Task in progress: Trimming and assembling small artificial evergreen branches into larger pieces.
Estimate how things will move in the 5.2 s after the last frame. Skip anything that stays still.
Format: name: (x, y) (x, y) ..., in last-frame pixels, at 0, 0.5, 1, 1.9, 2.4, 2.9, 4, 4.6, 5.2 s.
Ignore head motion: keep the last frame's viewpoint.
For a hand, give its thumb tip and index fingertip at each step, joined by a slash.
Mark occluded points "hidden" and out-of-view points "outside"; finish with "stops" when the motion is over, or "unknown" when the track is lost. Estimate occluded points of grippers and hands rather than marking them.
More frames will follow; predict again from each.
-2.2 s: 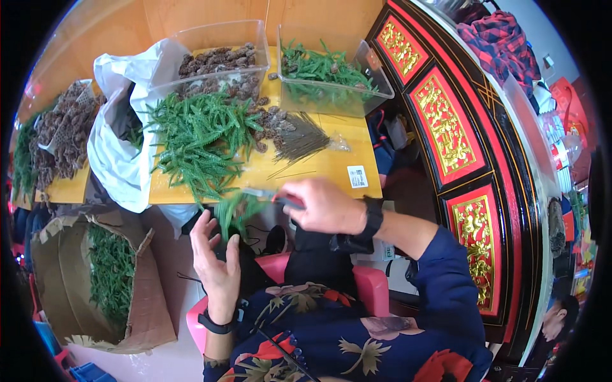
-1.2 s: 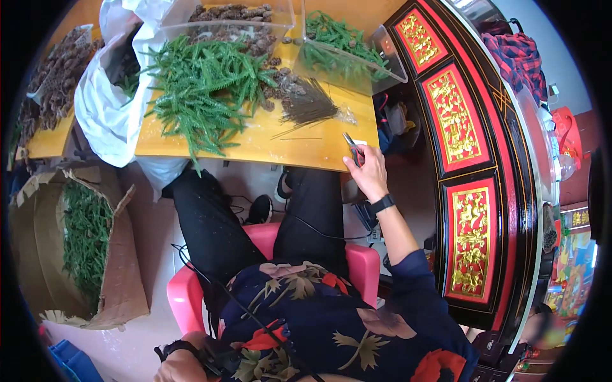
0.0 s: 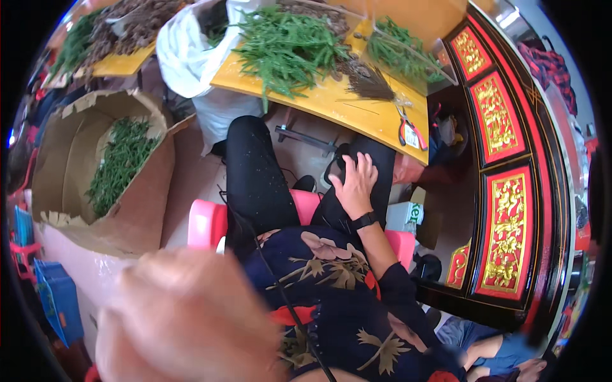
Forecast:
small brown pine cone: hidden hidden hidden hidden hidden hidden (319, 100) (328, 96) (330, 90)
thin brown wire: hidden hidden hidden hidden hidden hidden (358, 119) (364, 108) (343, 95)
right hand: (338, 172)/(351, 154) (365, 168)/(377, 144) (376, 159)/(379, 147) (382, 111)/(383, 110) (368, 102)/(366, 102) (353, 125)/(356, 121) (348, 140)/(346, 131) (370, 112)/(370, 109) (352, 101)/(354, 97)

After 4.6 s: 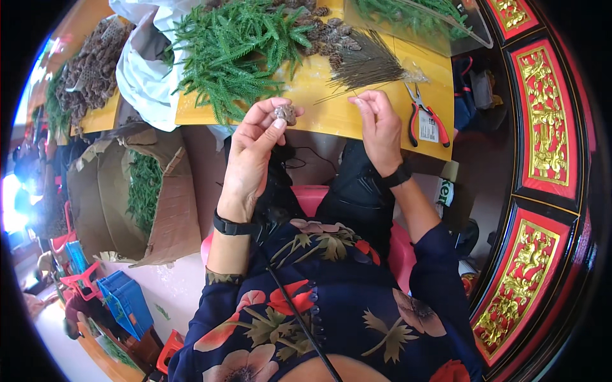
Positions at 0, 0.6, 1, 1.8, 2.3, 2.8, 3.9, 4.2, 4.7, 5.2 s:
small brown pine cone: (285, 115) (279, 117) (284, 119) (278, 117) (281, 119) (276, 128) (280, 146) (283, 156) (285, 155) (299, 147)
thin brown wire: (352, 96) (297, 120) (298, 123) (295, 124) (288, 118) (287, 129) (295, 132) (293, 134) (287, 129) (293, 119)
left hand: (281, 115)/(286, 98) (275, 122)/(277, 101) (278, 125)/(283, 105) (282, 129)/(271, 106) (279, 126)/(278, 107) (252, 122)/(268, 109) (255, 130)/(276, 123) (259, 141)/(275, 137) (276, 143)/(270, 117) (294, 138)/(297, 139)
right hand: (361, 100)/(360, 96) (312, 124)/(312, 119) (312, 126)/(314, 121) (311, 128)/(313, 124) (300, 124)/(302, 121) (302, 129)/(302, 126) (307, 126)/(307, 120) (311, 129)/(310, 123) (290, 141)/(286, 134) (296, 132)/(292, 133)

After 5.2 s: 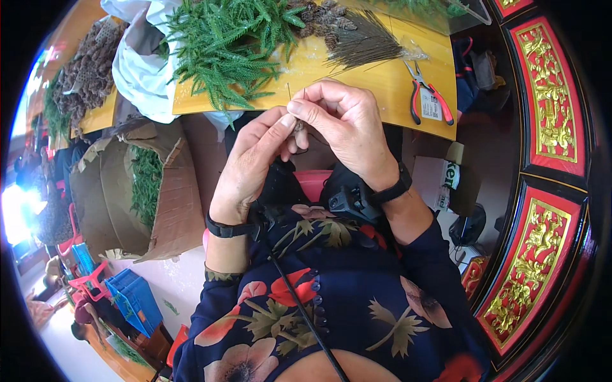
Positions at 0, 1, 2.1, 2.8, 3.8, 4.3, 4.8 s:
small brown pine cone: (297, 125) hidden (283, 133) hidden (296, 134) (297, 130) (293, 121)
thin brown wire: (291, 96) (303, 95) (297, 122) (299, 120) (306, 119) (309, 119) (299, 104)
left hand: (292, 115)/(296, 117) (291, 115)/(300, 127) (284, 120)/(296, 135) (292, 126)/(302, 134) (298, 138)/(308, 144) (310, 131)/(307, 128) (301, 119)/(300, 124)
right hand: (294, 109)/(291, 111) (299, 107)/(301, 109) (309, 123)/(305, 114) (310, 120)/(307, 113) (320, 131)/(306, 123) (317, 123)/(317, 116) (310, 114)/(304, 114)

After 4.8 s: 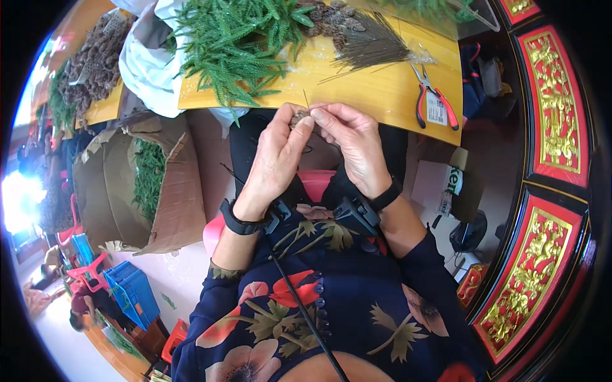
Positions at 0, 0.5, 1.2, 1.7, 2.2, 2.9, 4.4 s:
small brown pine cone: (299, 119) (328, 123) (343, 120) (349, 122) (337, 131) (346, 126) (337, 133)
thin brown wire: (307, 103) (330, 107) hidden hidden (343, 106) (356, 98) hidden
green artificial evergreen sprig: hidden hidden hidden hidden (196, 27) (315, 58) (343, 105)
left hand: (308, 118)/(307, 123) (335, 130)/(321, 123) (219, 34)/(210, 41) (206, 24)/(202, 23) (185, 17)/(187, 18) (267, 56)/(269, 43) (328, 108)/(332, 103)
right hand: (317, 114)/(311, 113) (335, 114)/(331, 116) (351, 109)/(345, 110) (362, 109)/(356, 112) (350, 116)/(344, 115) (363, 110)/(349, 106) (349, 118)/(351, 116)

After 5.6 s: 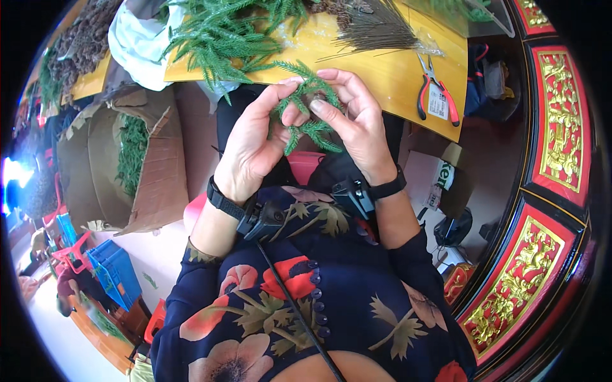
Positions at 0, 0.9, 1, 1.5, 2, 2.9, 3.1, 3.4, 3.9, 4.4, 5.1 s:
small brown pine cone: (309, 100) (305, 122) (304, 125) (312, 123) (315, 136) (309, 137) (307, 137) (305, 138) (291, 159) (300, 133) (297, 149)
green artificial evergreen sprig: (309, 100) (305, 106) (304, 109) (314, 124) (318, 144) (315, 133) (313, 132) (309, 148) (295, 174) (305, 145) (299, 165)
left hand: (289, 85)/(300, 83) (308, 104)/(304, 97) (308, 103)/(304, 97) (314, 106)/(313, 102) (318, 115)/(322, 112) (317, 118)/(316, 111) (315, 112)/(313, 106) (317, 117)/(319, 115) (308, 132)/(320, 132) (314, 113)/(316, 111) (304, 118)/(314, 122)
right hand: (314, 105)/(321, 75) (309, 113)/(327, 70) (308, 116)/(322, 74) (317, 92)/(317, 78) (323, 108)/(323, 105) (331, 113)/(331, 111) (331, 102)/(327, 100) (334, 108)/(326, 104) (328, 123)/(318, 122) (332, 107)/(322, 88) (337, 116)/(315, 106)

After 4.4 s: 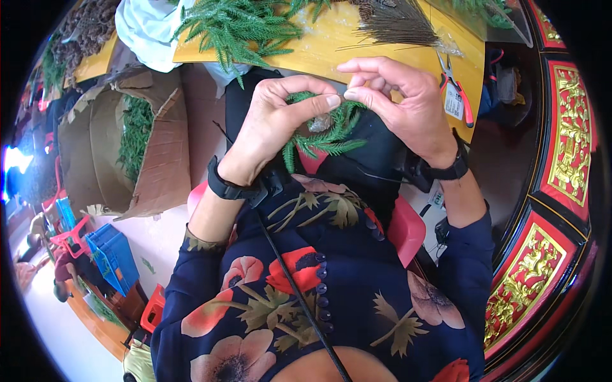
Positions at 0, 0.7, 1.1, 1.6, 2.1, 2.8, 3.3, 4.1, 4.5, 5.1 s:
red and black needle-nose pliers: (451, 84) (451, 84) (451, 84) (450, 83) (448, 87) (367, 105) (362, 111) (363, 109) (368, 108) (354, 112)
small brown pine cone: (319, 121) (316, 137) (316, 133) (313, 120) (312, 125) (309, 122) (306, 120) (294, 138) (296, 134) hidden
green artificial evergreen sprig: (323, 134) (317, 154) (315, 146) (321, 129) (323, 138) (318, 139) (313, 131) (310, 162) (314, 159) (315, 109)
left hand: (335, 102)/(336, 100) (326, 107)/(335, 111) (327, 112)/(329, 112) (326, 96)/(324, 99) (324, 98)/(325, 97) (321, 99)/(322, 98) (316, 93)/(315, 92) (316, 111)/(325, 107) (319, 110)/(325, 106) (314, 97)/(310, 93)
right hand: (354, 97)/(345, 77) (359, 107)/(339, 95) (345, 108)/(340, 99) (429, 97)/(456, 83) (445, 109)/(464, 94) (375, 124)/(380, 103) (371, 130)/(376, 107) (373, 112)/(366, 93) (370, 116)/(370, 98) (351, 131)/(350, 132)

